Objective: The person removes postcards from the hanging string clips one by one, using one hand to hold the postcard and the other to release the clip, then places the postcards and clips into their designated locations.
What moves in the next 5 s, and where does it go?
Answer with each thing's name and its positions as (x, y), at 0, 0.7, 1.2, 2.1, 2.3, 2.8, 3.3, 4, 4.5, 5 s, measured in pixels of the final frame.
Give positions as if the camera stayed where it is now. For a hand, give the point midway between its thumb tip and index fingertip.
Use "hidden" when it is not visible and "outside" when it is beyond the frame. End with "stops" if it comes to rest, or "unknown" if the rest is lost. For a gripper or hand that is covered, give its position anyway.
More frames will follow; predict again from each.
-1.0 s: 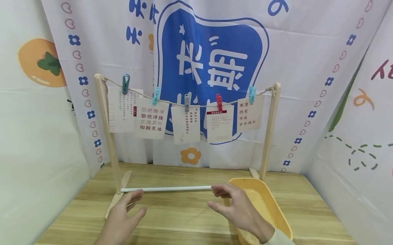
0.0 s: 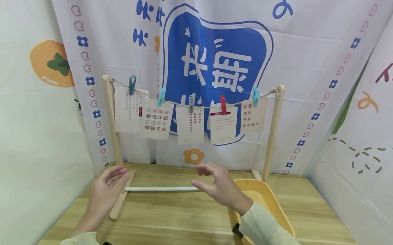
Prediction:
white postcard with small vertical text and red label: (131, 110) (131, 110) (131, 110) (128, 110) (126, 112) (122, 112) stops
left hand: (121, 169) (115, 150) (118, 140) (113, 134) (108, 133) (101, 131) stops
right hand: (187, 176) (176, 158) (166, 138) (150, 115) (145, 110) (140, 94) (137, 86) (128, 82) (127, 84) (125, 83)

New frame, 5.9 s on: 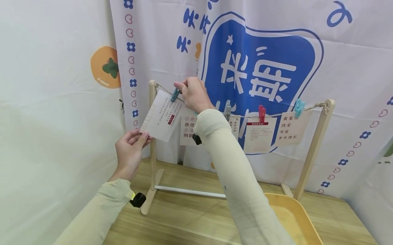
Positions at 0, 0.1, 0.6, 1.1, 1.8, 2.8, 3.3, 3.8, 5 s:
white postcard with small vertical text and red label: (162, 116) (162, 115) (162, 116) (161, 116) (161, 118) (159, 122) (158, 125) (157, 131) (162, 149)
dark teal clothespin: (176, 94) (176, 94) (178, 93) (181, 89) (185, 88) (188, 92) (191, 97) (194, 108) (217, 143)
left hand: (140, 132) (141, 131) (140, 132) (140, 132) (139, 133) (138, 138) (137, 142) (136, 147) (142, 165)
right hand: (171, 88) (172, 88) (173, 86) (177, 82) (181, 82) (184, 85) (188, 89) (191, 101) (212, 137)

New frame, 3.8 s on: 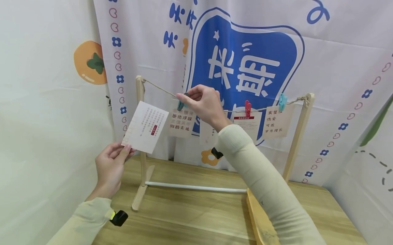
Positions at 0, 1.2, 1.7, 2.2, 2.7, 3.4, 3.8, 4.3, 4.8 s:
white postcard with small vertical text and red label: (146, 127) (151, 145) (153, 154) (155, 161) (155, 171) (155, 182) (156, 186) (154, 195) (154, 202)
dark teal clothespin: (181, 103) (204, 138) (218, 152) (230, 165) (239, 174) (252, 185) (256, 188) (257, 193) (257, 198)
left hand: (124, 144) (130, 162) (132, 172) (136, 180) (137, 189) (139, 197) (140, 201) (140, 208) (140, 213)
right hand: (178, 96) (200, 132) (213, 149) (224, 162) (233, 171) (245, 180) (248, 181) (251, 188) (251, 192)

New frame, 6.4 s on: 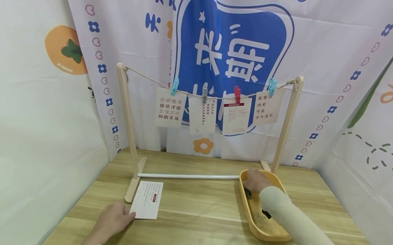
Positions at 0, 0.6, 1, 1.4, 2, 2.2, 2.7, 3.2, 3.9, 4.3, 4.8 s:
left hand: (124, 217) (124, 217) (124, 217) (124, 217) (126, 212) (130, 207) (135, 195) (137, 186) (138, 173) (139, 165) (144, 159)
right hand: (239, 181) (239, 184) (240, 185) (240, 185) (243, 180) (241, 178) (232, 172) (226, 167) (213, 159) (207, 153) (201, 141)

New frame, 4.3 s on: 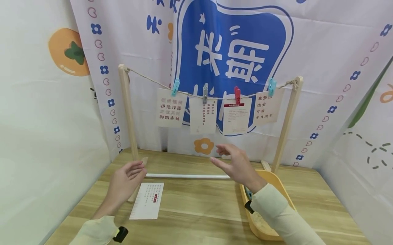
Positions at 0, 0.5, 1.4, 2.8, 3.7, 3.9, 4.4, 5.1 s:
left hand: (140, 165) (145, 158) (149, 137) (149, 126) stops
right hand: (207, 153) (201, 141) (184, 114) (173, 89) (170, 86) (169, 85) (167, 82) (169, 77)

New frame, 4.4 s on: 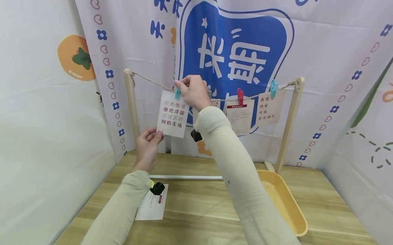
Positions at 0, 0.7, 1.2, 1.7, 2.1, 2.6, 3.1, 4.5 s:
white postcard with four rows of large characters: (173, 114) (171, 114) (171, 114) (173, 117) (173, 120) (173, 122) (172, 125) (169, 139)
light blue clothespin: (178, 91) (178, 89) (180, 87) (183, 83) (186, 84) (190, 90) (195, 98) (213, 127)
left hand: (155, 129) (153, 129) (153, 130) (153, 132) (154, 134) (153, 136) (153, 139) (150, 153)
right hand: (171, 85) (172, 80) (175, 77) (176, 76) (178, 77) (182, 84) (187, 94) (204, 125)

